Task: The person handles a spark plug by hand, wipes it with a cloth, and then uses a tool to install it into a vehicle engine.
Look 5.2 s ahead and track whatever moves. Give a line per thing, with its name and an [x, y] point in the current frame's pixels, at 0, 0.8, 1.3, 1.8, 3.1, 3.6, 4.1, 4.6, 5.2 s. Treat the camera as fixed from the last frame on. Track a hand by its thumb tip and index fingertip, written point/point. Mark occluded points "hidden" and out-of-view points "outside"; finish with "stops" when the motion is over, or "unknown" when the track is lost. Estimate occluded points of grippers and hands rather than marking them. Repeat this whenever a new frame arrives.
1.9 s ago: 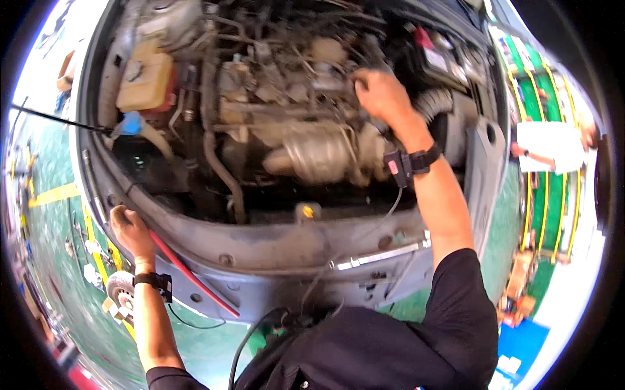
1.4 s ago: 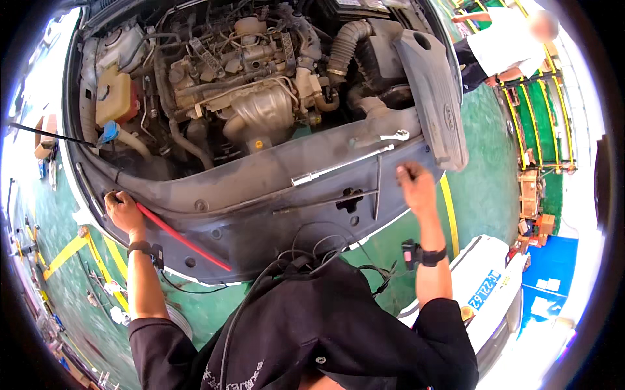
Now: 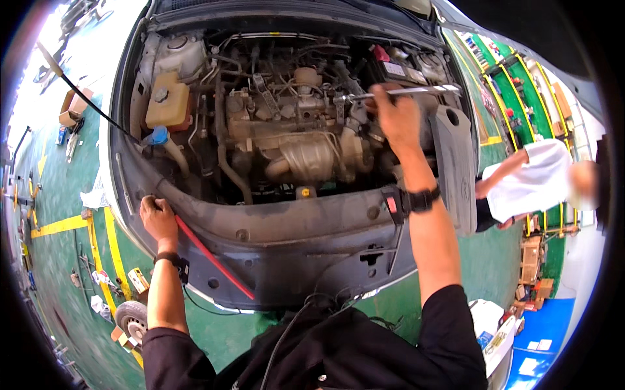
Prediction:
long chrome spark plug socket with extension: [395, 93] [328, 88] [323, 94] [318, 94] [319, 94] [319, 97] [319, 92] stops
right hand: [378, 90]/[375, 93] [315, 99]/[318, 99] [316, 100]/[318, 97] [323, 95]/[330, 93] [327, 96]/[332, 95] [323, 102]/[332, 96] [321, 101]/[330, 98] [328, 98]/[332, 98] [329, 101]/[332, 101]

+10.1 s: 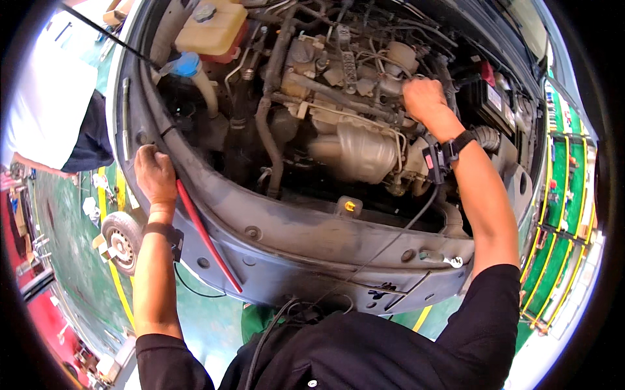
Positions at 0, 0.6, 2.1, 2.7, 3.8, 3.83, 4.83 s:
ratchet wrench with chrome head: [441, 259] [441, 259] [441, 259] [441, 259] [469, 274] [473, 280] [510, 383]
red rubber hose: [205, 237] [205, 237] [205, 237] [201, 251] [209, 288] [209, 288] [265, 223]
left hand: [159, 154]/[155, 149] [160, 155]/[157, 152] [163, 137]/[159, 131] [177, 153]/[163, 142] [191, 211]/[183, 209] [188, 209]/[182, 207] [224, 156]/[217, 153]
right hand: [414, 98]/[414, 97] [415, 102]/[415, 101] [456, 295]/[453, 291] [433, 272]/[425, 271] [484, 269]/[480, 268] [486, 275]/[483, 272] unknown

